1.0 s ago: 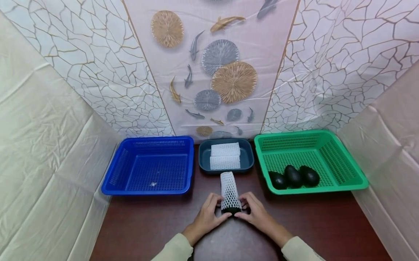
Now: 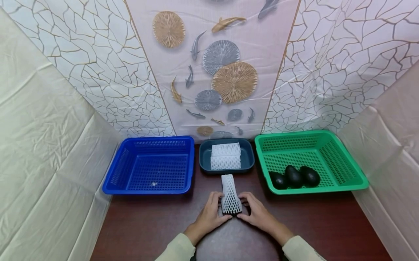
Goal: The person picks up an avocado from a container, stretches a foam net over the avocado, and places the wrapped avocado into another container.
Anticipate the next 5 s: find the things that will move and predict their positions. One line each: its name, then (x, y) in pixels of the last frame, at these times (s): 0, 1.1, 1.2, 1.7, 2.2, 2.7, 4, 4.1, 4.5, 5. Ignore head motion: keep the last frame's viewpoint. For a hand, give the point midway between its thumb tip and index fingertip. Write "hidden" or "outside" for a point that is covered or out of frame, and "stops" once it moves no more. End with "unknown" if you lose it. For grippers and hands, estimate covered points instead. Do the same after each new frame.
dark green avocado: (231, 206) (232, 200) (232, 200) (232, 197) (231, 196) (231, 197) (227, 192) (227, 192) (228, 193) (223, 187)
white foam net sleeve: (230, 194) (231, 192) (231, 192) (231, 191) (231, 190) (231, 192) (228, 192) (228, 192) (229, 193) (224, 187)
left hand: (232, 204) (230, 200) (230, 200) (230, 198) (230, 196) (228, 198) (232, 184) (232, 185) (233, 189) (227, 181)
right hand: (242, 204) (245, 199) (245, 199) (243, 198) (242, 196) (245, 198) (241, 204) (242, 203) (248, 199) (249, 193)

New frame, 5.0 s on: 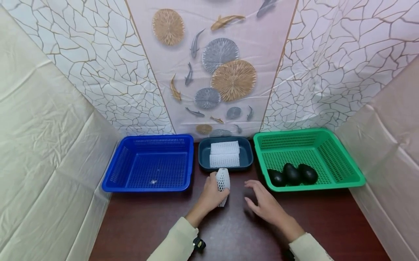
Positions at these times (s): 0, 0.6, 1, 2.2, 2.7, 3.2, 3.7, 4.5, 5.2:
dark green avocado: (222, 185) (205, 170) (188, 162) (174, 163) (177, 165) (179, 167) (178, 169) (176, 171) (176, 172)
white foam net sleeve: (223, 185) (206, 170) (189, 162) (175, 163) (177, 165) (179, 167) (178, 168) (177, 171) (176, 171)
left hand: (226, 179) (209, 164) (193, 157) (178, 160) (180, 161) (182, 163) (181, 164) (178, 163) (177, 158)
right hand: (248, 191) (240, 185) (232, 183) (204, 183) (194, 185) stops

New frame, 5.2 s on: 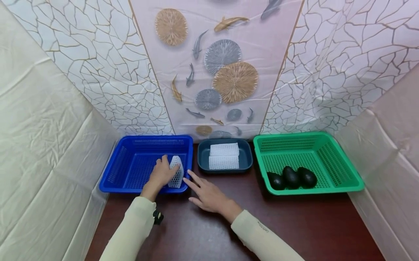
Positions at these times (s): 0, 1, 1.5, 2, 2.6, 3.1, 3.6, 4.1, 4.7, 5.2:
left hand: (176, 159) (191, 158) (205, 163) (216, 169) (223, 173) stops
right hand: (191, 188) (222, 183) (241, 179) (254, 175) (276, 170) (295, 165) (302, 162) (303, 167) (304, 174) (304, 172)

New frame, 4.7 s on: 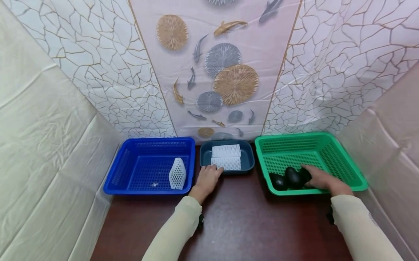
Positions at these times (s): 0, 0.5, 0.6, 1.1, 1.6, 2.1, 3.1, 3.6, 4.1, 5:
dark green avocado: (306, 176) (306, 176) (306, 176) (307, 176) (306, 172) (307, 168) (294, 163) (285, 163) (274, 167) (251, 185)
right hand: (306, 174) (306, 173) (306, 173) (306, 173) (307, 171) (306, 166) (294, 160) (284, 160) (274, 164) (251, 183)

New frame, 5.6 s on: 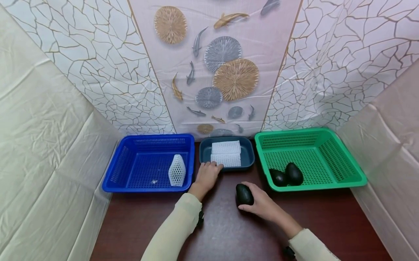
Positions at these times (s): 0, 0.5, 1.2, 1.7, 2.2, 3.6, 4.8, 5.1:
dark green avocado: (245, 195) (243, 200) (239, 204) stops
left hand: (224, 168) (224, 167) (224, 168) (224, 169) (223, 168) (223, 156) stops
right hand: (244, 192) (243, 197) (240, 202) (241, 201) (241, 200) (244, 167) (241, 157) (240, 158)

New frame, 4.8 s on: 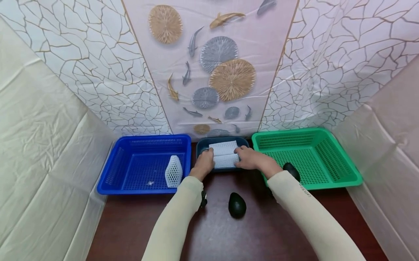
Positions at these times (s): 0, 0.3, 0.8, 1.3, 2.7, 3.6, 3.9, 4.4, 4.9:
white foam net sleeve: (225, 161) (225, 161) (227, 156) (229, 154) (233, 163) (235, 167) stops
left hand: (217, 154) (217, 156) (218, 155) (220, 154) (234, 164) (238, 166) (237, 167) (231, 165) (221, 162)
right hand: (238, 157) (238, 158) (241, 150) (245, 148) (242, 163) (240, 166) (239, 167) (244, 168) (252, 168)

